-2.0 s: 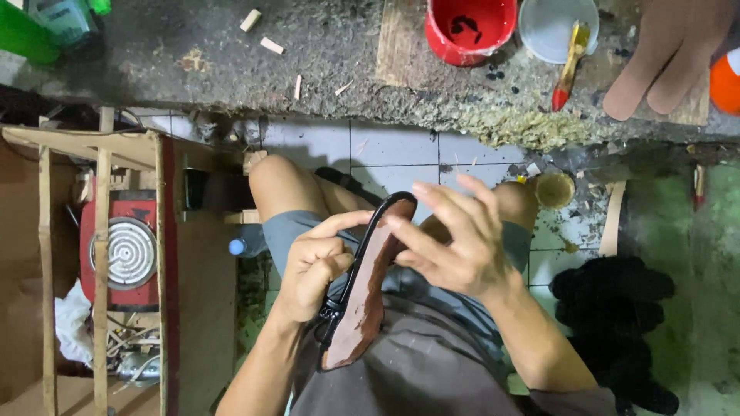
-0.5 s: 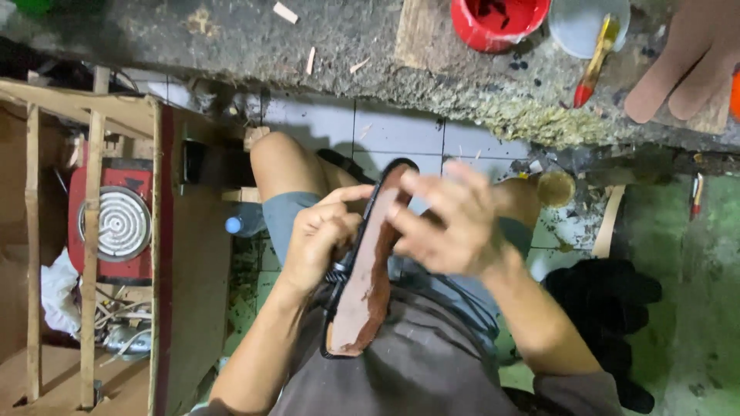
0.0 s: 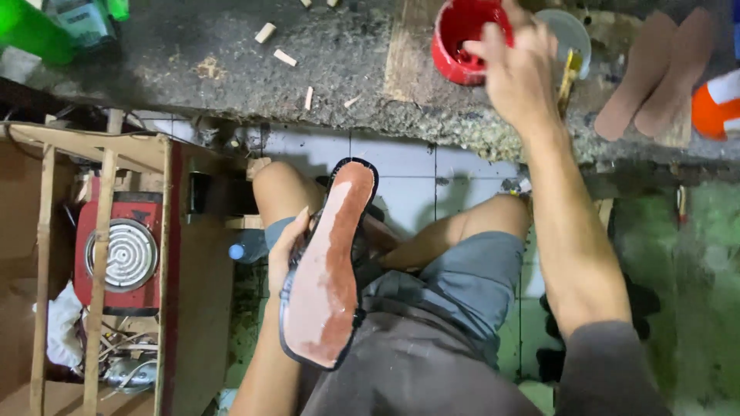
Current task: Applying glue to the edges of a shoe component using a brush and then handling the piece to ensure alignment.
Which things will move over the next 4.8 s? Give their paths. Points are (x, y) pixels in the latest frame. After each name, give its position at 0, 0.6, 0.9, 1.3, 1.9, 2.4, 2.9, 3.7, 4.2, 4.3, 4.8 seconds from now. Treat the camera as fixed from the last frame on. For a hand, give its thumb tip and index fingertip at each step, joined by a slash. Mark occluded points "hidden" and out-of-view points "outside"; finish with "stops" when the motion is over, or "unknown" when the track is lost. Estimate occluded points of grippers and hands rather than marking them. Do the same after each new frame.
black strappy sandal with brown sole: (328, 266) (361, 263) (370, 272) (376, 274) (378, 266) (374, 268) (376, 262) (377, 265) (373, 263) (374, 265) (367, 267)
left hand: (306, 214)/(312, 231) (339, 237)/(344, 252) (349, 245)/(354, 261) (359, 247)/(363, 263) (371, 246)/(371, 262) (352, 236)/(357, 251) (372, 241)/(371, 258) (355, 233)/(362, 249) (354, 233)/(362, 249) (359, 234)/(365, 250) (345, 234)/(351, 247)
right hand: (490, 33)/(465, 55) (404, 266)/(385, 226) (413, 260)/(394, 217) (411, 278)/(387, 245) (413, 282)/(388, 248) (407, 274)/(386, 241) (394, 276)/(382, 248) (394, 280)/(378, 246) (394, 293)/(377, 257) (397, 288)/(387, 251) (394, 281)/(380, 239)

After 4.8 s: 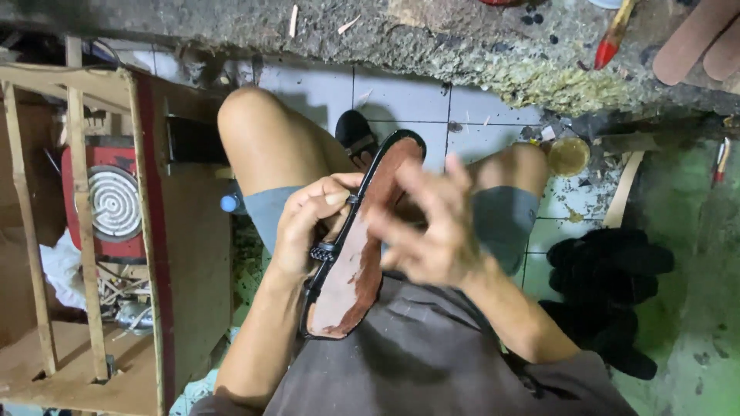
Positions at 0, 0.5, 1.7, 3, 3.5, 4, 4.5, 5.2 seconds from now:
black strappy sandal with brown sole: (360, 236) (350, 236) (374, 220) (358, 170) (370, 185) (384, 203) (391, 205) (386, 198)
left hand: (336, 198)/(342, 212) (326, 196)/(332, 207) (347, 196)/(371, 206) (326, 154)/(338, 136) (324, 205)/(323, 194) (333, 233)/(324, 215) (347, 242)/(339, 231) (334, 237)/(327, 217)
right hand: (389, 255)/(375, 207) (389, 263)/(363, 220) (453, 155)/(451, 159) outside (386, 217)/(374, 166) (396, 246)/(385, 200) (409, 220)/(403, 186) (409, 246)/(390, 205)

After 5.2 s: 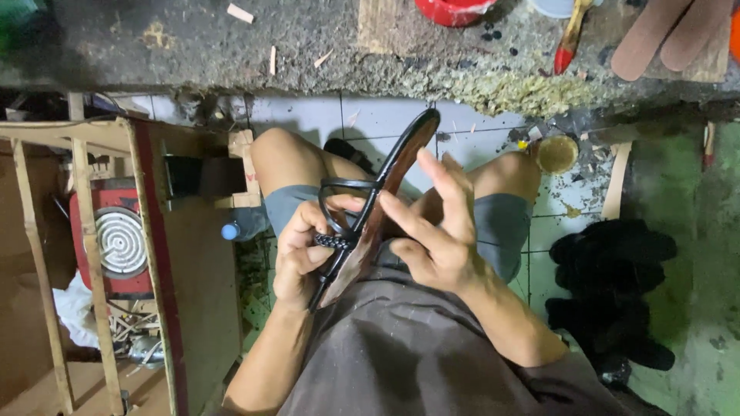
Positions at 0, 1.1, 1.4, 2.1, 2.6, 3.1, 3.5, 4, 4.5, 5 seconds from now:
black strappy sandal with brown sole: (370, 215) (374, 210) (375, 209) (348, 172) (372, 178) (380, 189) (382, 191) (381, 190) (379, 192) (346, 193)
left hand: (325, 256)/(317, 239) (333, 257)/(325, 239) (335, 251)/(327, 234) (312, 180)/(305, 158) (321, 203)/(326, 172) (331, 213)/(334, 183) (335, 213)/(337, 183) (336, 212)/(336, 182) (329, 212)/(331, 184) (303, 196)/(308, 170)
right hand: (395, 259)/(373, 222) (386, 269)/(366, 234) (389, 262)/(367, 230) outside (377, 258)/(355, 215) (373, 247)/(365, 203) (379, 261)/(366, 222) (377, 259)/(363, 223) (379, 247)/(365, 202) (442, 75)/(425, 66)

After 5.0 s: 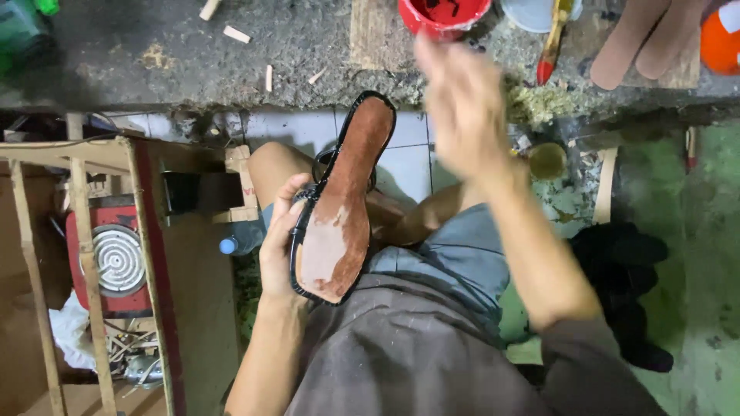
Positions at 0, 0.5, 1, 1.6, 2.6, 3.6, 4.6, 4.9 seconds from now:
black strappy sandal with brown sole: (342, 201) (327, 186) (351, 183) (363, 193) (371, 195) (360, 202) (358, 201) (346, 207)
left hand: (301, 206)/(305, 180) (284, 199)/(289, 173) (315, 200)/(314, 171) (333, 208)/(330, 179) (339, 209)/(336, 179) (319, 218)/(320, 189) (322, 215)/(320, 190) (310, 218)/(312, 188)
right hand: (430, 87)/(414, 79) (467, 11)/(441, 37) (364, 251)/(339, 210) (379, 251)/(358, 219) (404, 262)/(367, 240) (362, 268)/(353, 230) (374, 242)/(361, 216) (349, 250)/(335, 218)

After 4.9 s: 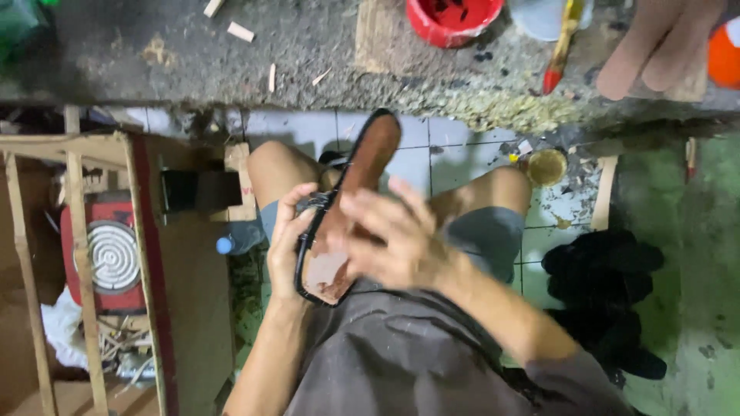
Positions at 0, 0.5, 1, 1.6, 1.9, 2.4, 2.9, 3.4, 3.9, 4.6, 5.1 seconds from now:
black strappy sandal with brown sole: (345, 210) (323, 208) (337, 212) (352, 213) (366, 216) (370, 222) (340, 225) (328, 213) (357, 215) (359, 215) (364, 224)
left hand: (307, 221)/(310, 190) (280, 226)/(276, 182) (308, 225)/(286, 214) (325, 220)/(319, 216) (338, 228)/(338, 226) (337, 231)/(339, 229) (316, 227)/(306, 212) (301, 217)/(296, 209) (328, 220)/(331, 215) (326, 224)/(335, 217) (335, 221)/(342, 214)
right hand: (347, 255)/(333, 222) outside (363, 259)/(342, 219) (375, 301)/(337, 262) (381, 287)/(353, 245) (378, 309)/(348, 266) (442, 46)/(427, 31) (456, 85)/(433, 68) (377, 266)/(345, 235) (389, 259)/(359, 244) (379, 297)/(349, 257)

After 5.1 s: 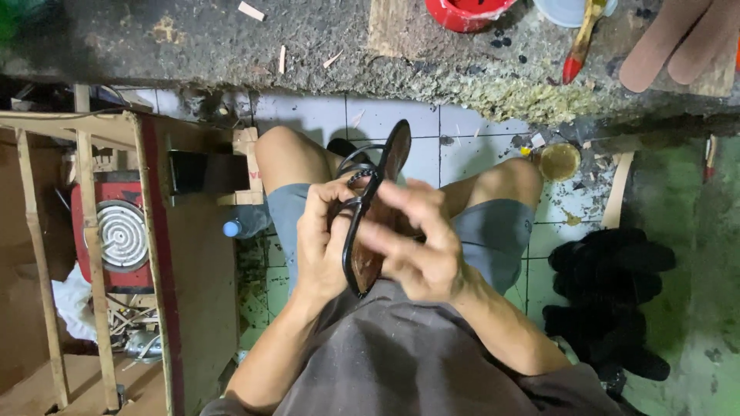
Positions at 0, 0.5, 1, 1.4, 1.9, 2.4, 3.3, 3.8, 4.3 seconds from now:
black strappy sandal with brown sole: (372, 210) (374, 214) (377, 225) (377, 219) (374, 218) (336, 221) (379, 221) (393, 230) (403, 242)
left hand: (343, 206)/(351, 200) (347, 205)/(359, 190) (355, 206)/(367, 196) (354, 203)/(368, 191) (358, 203)/(366, 181) (323, 203)/(325, 175) (382, 198)/(397, 178) (392, 198)/(402, 184) (398, 187)/(409, 174)
right hand: (385, 284)/(356, 243) (383, 295)/(353, 236) (378, 283)/(354, 243) (404, 234)/(374, 205) (418, 220)/(388, 187) outside (391, 252)/(360, 208) (386, 256)/(360, 208) (387, 263)/(351, 215)

